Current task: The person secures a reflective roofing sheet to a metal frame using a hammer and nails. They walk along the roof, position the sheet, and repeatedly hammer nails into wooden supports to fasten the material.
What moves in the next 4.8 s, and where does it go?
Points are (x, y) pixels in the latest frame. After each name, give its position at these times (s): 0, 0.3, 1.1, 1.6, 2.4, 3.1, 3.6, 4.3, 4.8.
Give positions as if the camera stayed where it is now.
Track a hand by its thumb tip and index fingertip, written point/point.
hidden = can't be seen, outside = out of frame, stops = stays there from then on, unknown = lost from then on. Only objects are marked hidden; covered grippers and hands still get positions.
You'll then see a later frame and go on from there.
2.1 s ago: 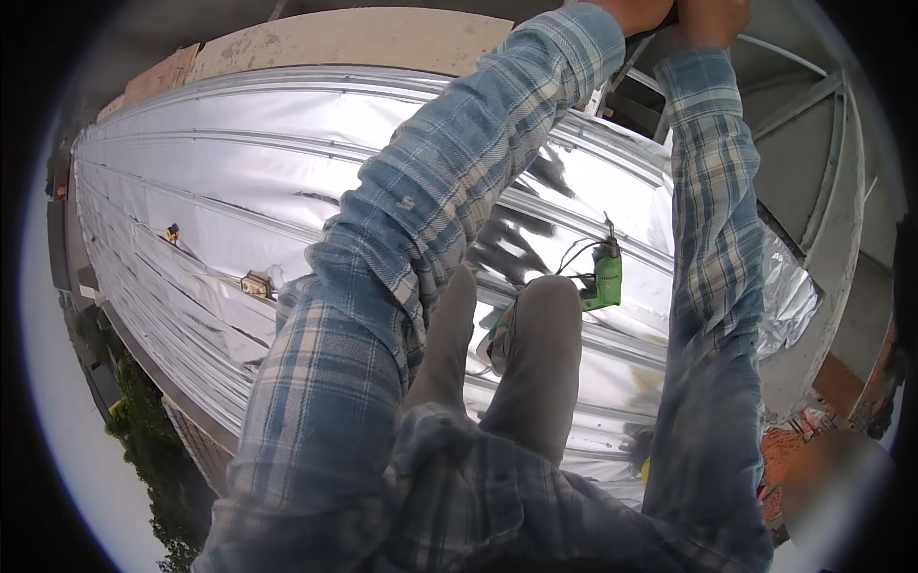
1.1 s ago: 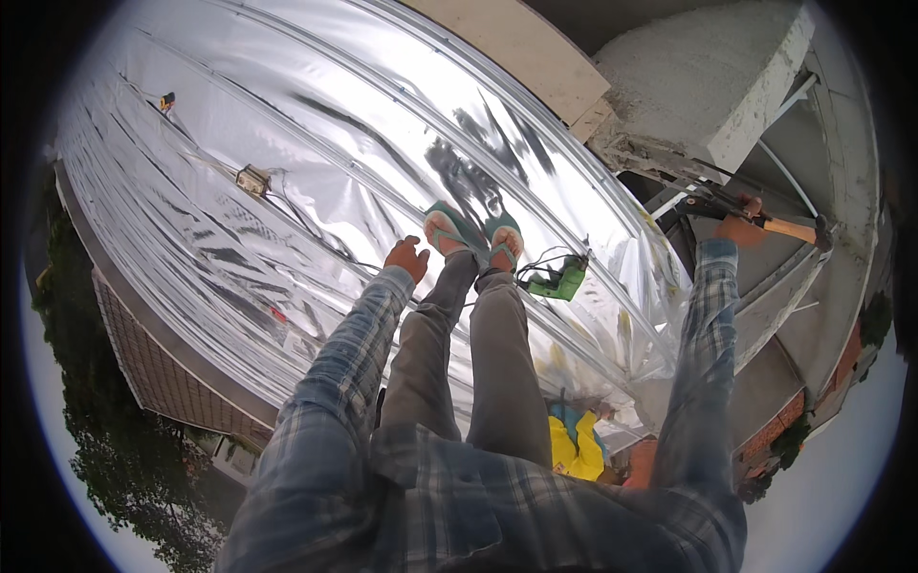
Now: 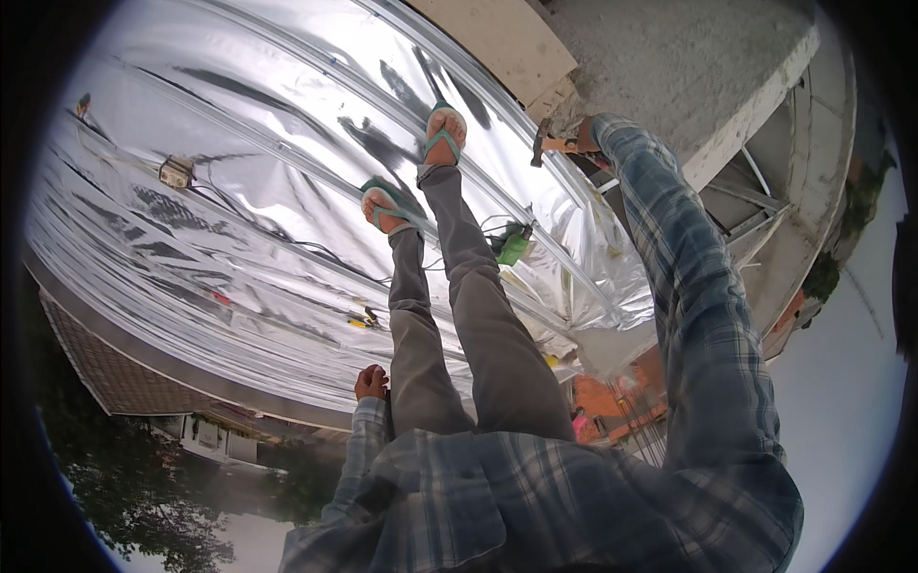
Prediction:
claw hammer with orange and black handle: (562, 145) (567, 122) (582, 156) (601, 201) (530, 216) (563, 96) (548, 81) (571, 147) (527, 175)
small wood scrap with nails: hidden hidden hidden hidden (400, 82) (380, 236) (387, 232) (375, 242) (341, 271)
left hand: (379, 367)/(377, 367) (387, 363)/(385, 360) (389, 360)/(389, 358) (419, 213)/(390, 195) (387, 112)/(376, 102) (374, 259)/(372, 256) (384, 260)/(385, 254) (372, 267)/(371, 254) (342, 299)/(340, 286)
right hand: (579, 150)/(593, 148) (584, 122)/(598, 116) (604, 183)/(609, 167) (631, 271)/(640, 236) (555, 270)/(553, 245) (568, 69)/(579, 71) (558, 45)/(557, 47) (598, 198)/(602, 172) (574, 183)/(572, 179)

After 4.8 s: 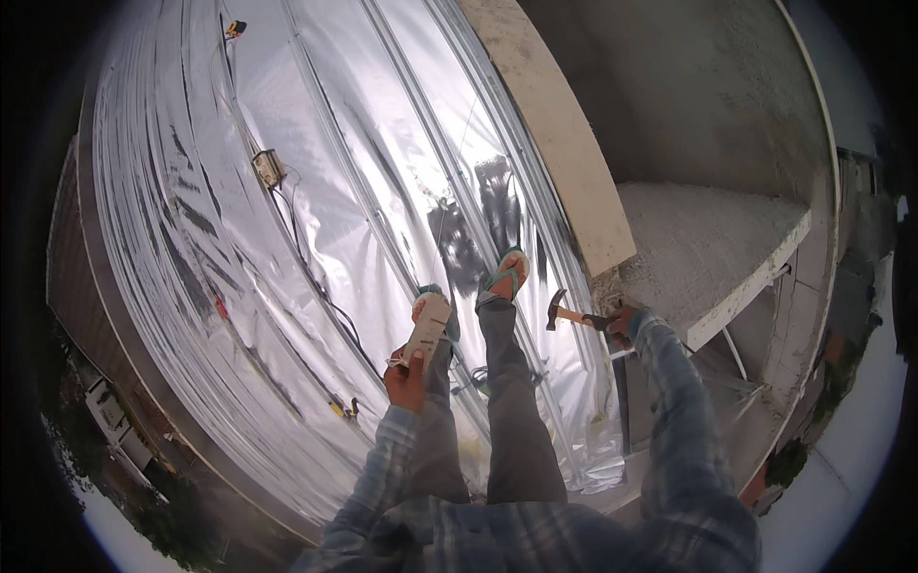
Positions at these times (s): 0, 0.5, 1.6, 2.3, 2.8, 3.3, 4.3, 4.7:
claw hammer with orange and black handle: (577, 317) (562, 306) (658, 242) (687, 220) (786, 215) (891, 340) (802, 324) (790, 311)
small wood scrap with nails: (426, 331) (473, 284) (410, 332) (434, 306) hidden hidden hidden hidden
long beige board with brown underside: (559, 129) (559, 129) (559, 129) (566, 101) (637, 86) outside hidden hidden
left hand: (419, 352)/(415, 343) (471, 297)/(466, 292) (408, 347)/(399, 344) (429, 321)/(422, 308) (658, 161)/(638, 195) unknown
right hand: (610, 329)/(608, 326) (561, 350)/(557, 347) (622, 264)/(628, 264) (654, 279)/(661, 279) (741, 274)/(748, 269) unknown

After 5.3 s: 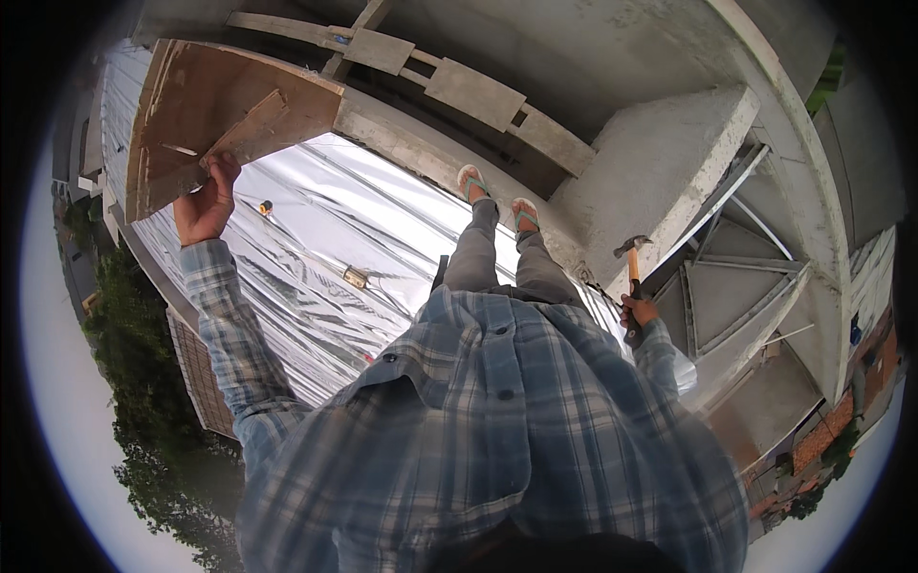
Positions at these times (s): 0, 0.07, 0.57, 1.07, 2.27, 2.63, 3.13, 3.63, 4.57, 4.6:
claw hammer with orange and black handle: (634, 278) (629, 280) (613, 288) (622, 290) (568, 339) (559, 354) (577, 332) (573, 337) (564, 346) (564, 346)
long beige board with brown underside: (222, 115) (204, 101) (229, 29) outside (496, 209) (527, 212) (596, 160) (646, 125) (597, 196) (599, 198)
left hand: (183, 167)/(212, 149) (166, 149)/(197, 132) unknown
right hand: (622, 297)/(626, 304) (619, 300)/(622, 306) (601, 309)/(606, 313) (606, 304)/(610, 315) (549, 369)/(552, 372) (548, 376)/(548, 383) (562, 365)/(563, 367) unknown

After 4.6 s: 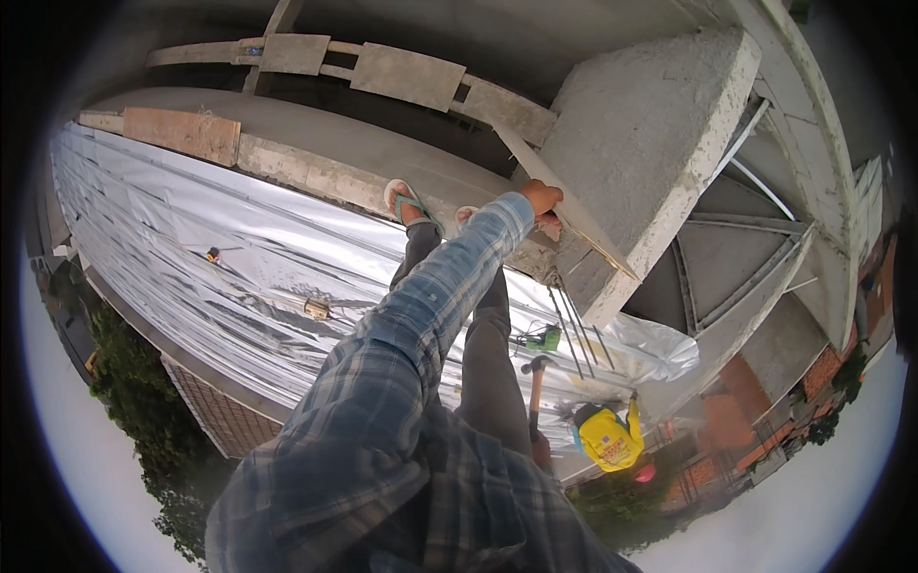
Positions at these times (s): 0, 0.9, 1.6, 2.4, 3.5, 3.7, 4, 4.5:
claw hammer with orange and black handle: (536, 393) (540, 375) (552, 362) hidden (353, 150) (303, 145) (241, 142) (176, 133)
left hand: (562, 200)/(558, 200) (418, 259)/(419, 265) (372, 362)/(372, 359) (323, 381)/(333, 376) (260, 363)/(276, 364) (236, 350)/(245, 351) (174, 350)/(183, 348) (177, 266)/(186, 268)
right hand: (520, 432)/(525, 431) (528, 417)/(534, 414) (543, 400)/(551, 398) (592, 315)/(601, 312) (404, 171)/(421, 154) (362, 170)/(377, 156) (253, 160)/(263, 149) (177, 148)/(187, 136)

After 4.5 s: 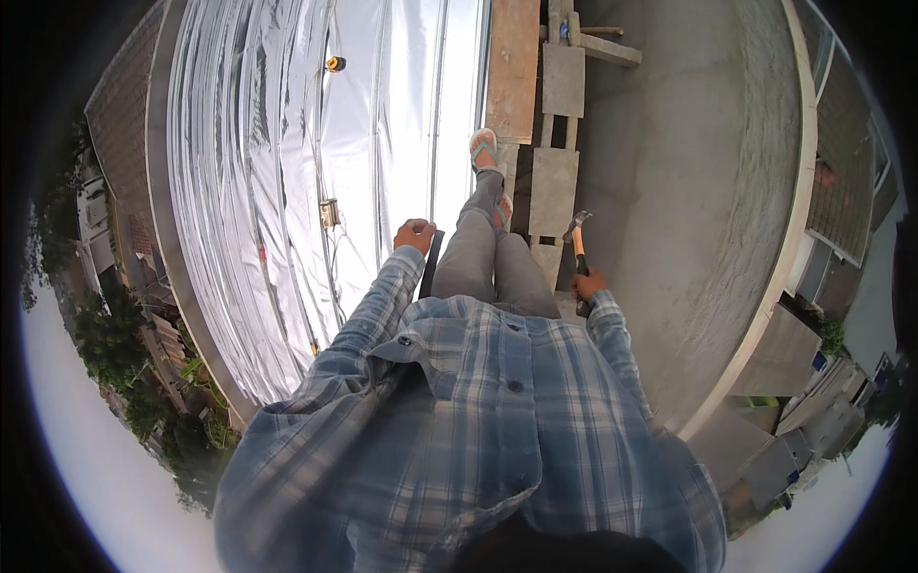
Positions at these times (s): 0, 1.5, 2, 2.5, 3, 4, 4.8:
claw hammer with orange and black handle: (579, 249) (509, 134) stops
left hand: (428, 228)/(420, 227) (490, 230)/(481, 228) (489, 224)/(480, 223) (484, 223)/(475, 223) stops
right hand: (573, 279)/(577, 276) (508, 131)/(512, 137) (506, 124)/(509, 129) (503, 143)/(506, 150) (511, 143)/(518, 148) (500, 149)/(505, 156) (500, 146)/(504, 153)

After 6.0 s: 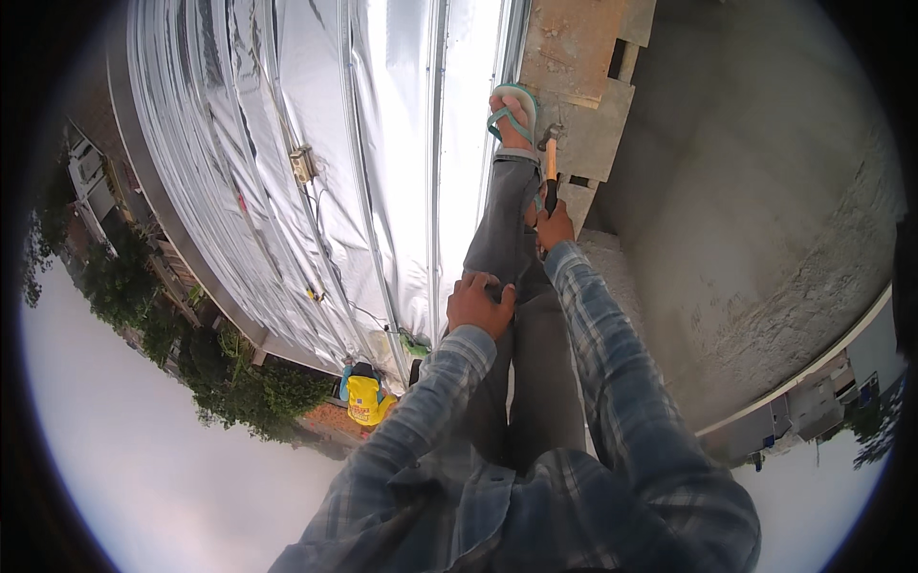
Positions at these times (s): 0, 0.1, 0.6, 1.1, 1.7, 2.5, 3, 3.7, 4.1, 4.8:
claw hammer with orange and black handle: (551, 166) (556, 161) (569, 273) (541, 280) (601, 223) (608, 144) (608, 149) (612, 134) (625, 148) (663, 179)
reddish-brown plywood board: (572, 46) (572, 46) (572, 46) (572, 46) (572, 46) (572, 46) (572, 46) (572, 46) (566, 52) outside
left hand: (509, 288)/(494, 285) (510, 294)/(496, 291) (493, 210)/(501, 213) (471, 185)/(496, 207) (496, 284)/(489, 284) (490, 281)/(482, 279) (496, 284)/(491, 287) (498, 281)/(493, 281) (488, 284)/(483, 286) (483, 147)/(477, 155)
right hand: (547, 210)/(557, 205) (557, 207)/(567, 205) (593, 355)/(604, 314) (562, 369)/(576, 329) (583, 260)/(583, 259) (600, 151)/(599, 154) (602, 150)/(602, 154) (607, 141)/(606, 147) (605, 193)/(607, 198) (654, 233)/(653, 227)

